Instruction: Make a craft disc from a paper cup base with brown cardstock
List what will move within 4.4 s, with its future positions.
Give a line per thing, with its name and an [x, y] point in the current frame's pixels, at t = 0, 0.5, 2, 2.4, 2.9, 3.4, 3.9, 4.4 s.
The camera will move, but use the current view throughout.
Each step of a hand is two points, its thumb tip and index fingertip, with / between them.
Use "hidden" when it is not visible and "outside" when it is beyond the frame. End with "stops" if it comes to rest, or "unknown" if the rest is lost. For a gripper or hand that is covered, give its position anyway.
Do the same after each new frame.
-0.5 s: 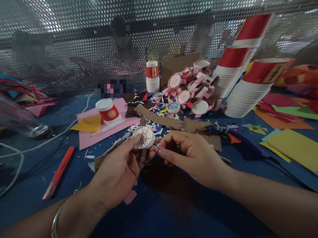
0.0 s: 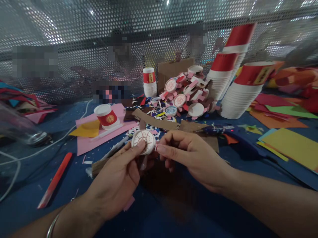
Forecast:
white paper disc with brown cardstock tabs: [143, 142] [145, 143] [150, 147] [147, 146] [137, 138] [150, 131] [250, 47] [247, 54]
left hand: [146, 143]/[150, 138] [150, 142]/[153, 142] [155, 146]/[159, 145] [152, 144]/[152, 140] [143, 138]/[141, 132] [140, 135]/[146, 132] [148, 144]/[141, 134] [155, 154]/[148, 140]
right hand: [155, 150]/[161, 153] [155, 148]/[162, 152] [161, 154]/[167, 154] [160, 150]/[165, 151] [154, 149]/[159, 154] [155, 151]/[165, 156] [245, 69]/[252, 80] [247, 65]/[262, 75]

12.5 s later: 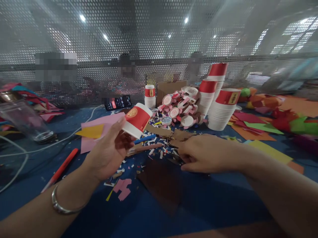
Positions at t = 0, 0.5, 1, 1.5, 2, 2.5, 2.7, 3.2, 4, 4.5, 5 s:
red and white paper cup: [137, 120] [132, 134] [144, 140] [148, 141] [135, 127] [130, 124] [129, 124] [146, 128] [152, 157] [138, 146] [150, 137]
small metal scissors: hidden hidden [165, 128] [164, 128] [167, 122] [150, 140] [152, 135] [171, 116] [167, 131] [166, 123] [169, 121]
left hand: [129, 119]/[132, 121] [144, 143]/[144, 134] [155, 154]/[147, 131] [152, 141]/[156, 130] [146, 141]/[133, 114] [144, 143]/[124, 112] [145, 141]/[120, 122] [145, 137]/[150, 127] [154, 171]/[152, 145] [152, 146]/[144, 135] [151, 144]/[147, 127]
right hand: [186, 163]/[191, 164] [179, 152]/[186, 153] [166, 136]/[169, 139] [163, 138]/[169, 139] [169, 128]/[171, 124] [153, 147]/[151, 143] [153, 141]/[153, 138] [165, 124]/[171, 132] [158, 142]/[166, 144] [158, 130]/[162, 135] [158, 129]/[165, 135]

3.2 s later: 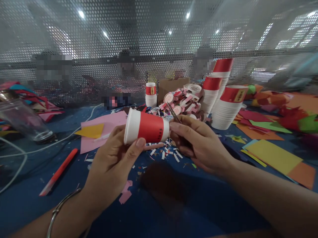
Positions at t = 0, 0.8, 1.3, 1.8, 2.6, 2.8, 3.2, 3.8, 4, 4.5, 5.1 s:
red and white paper cup: [147, 128] [154, 160] [139, 148] [152, 138] [144, 125] [144, 125] [144, 125] [145, 127] [145, 127] [154, 133] [154, 129]
small metal scissors: [174, 115] [170, 132] [169, 123] [172, 121] [152, 142] [150, 142] [150, 142] [150, 145] [150, 145] hidden hidden
left hand: [146, 139]/[151, 127] [156, 174]/[153, 146] [154, 148]/[145, 136] [153, 145]/[149, 128] [151, 140]/[142, 122] [150, 140]/[144, 127] [149, 141]/[144, 128] [147, 143]/[143, 129] [148, 143]/[144, 130] [149, 149]/[146, 128] [155, 146]/[154, 130]
right hand: [168, 124]/[175, 132] [161, 144]/[169, 145] [160, 131]/[164, 135] [161, 130]/[168, 135] [154, 141]/[153, 157] [154, 140]/[151, 156] [152, 141]/[155, 157] [152, 142]/[155, 157] [151, 142]/[154, 157] [150, 140]/[156, 158] [152, 141]/[159, 157]

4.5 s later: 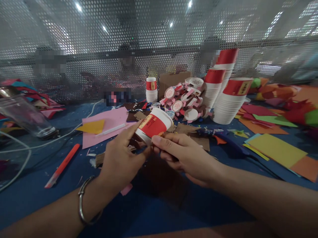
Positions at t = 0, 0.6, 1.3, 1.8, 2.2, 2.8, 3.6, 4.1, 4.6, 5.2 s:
red and white paper cup: [154, 126] [153, 123] [153, 125] [153, 123] [153, 123] [154, 123] stops
left hand: [149, 143]/[146, 122] [155, 139]/[154, 124] [155, 140]/[156, 128] [148, 133]/[153, 122] [148, 135]/[149, 119] unknown
right hand: [150, 133]/[156, 151] [151, 133]/[158, 150] [149, 139]/[161, 150] [149, 140]/[162, 150] [149, 140]/[163, 152] [149, 140]/[165, 155] [152, 134]/[163, 151] [151, 137]/[164, 154] [152, 137]/[159, 154] [151, 137]/[163, 155]

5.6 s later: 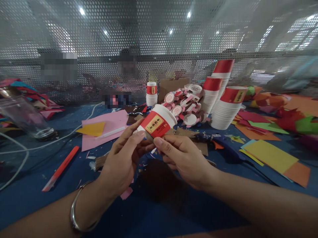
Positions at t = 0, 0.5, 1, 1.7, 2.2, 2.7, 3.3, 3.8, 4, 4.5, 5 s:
left hand: [146, 130]/[147, 119] [147, 131]/[141, 128] [150, 135]/[145, 129] [152, 136]/[144, 130] [156, 141]/[146, 130] [149, 128]/[151, 123] [154, 137]/[147, 121] [155, 140]/[146, 124] [153, 134]/[149, 124] [150, 133]/[149, 126] [151, 135]/[146, 128]
right hand: [153, 136]/[157, 153] [153, 137]/[160, 154] [155, 139]/[165, 157] [154, 138]/[164, 155] [154, 138]/[167, 157] [154, 135]/[163, 153] [154, 138]/[164, 156] [155, 137]/[163, 155] [155, 135]/[159, 153] [155, 137]/[163, 155] [155, 137]/[165, 156]

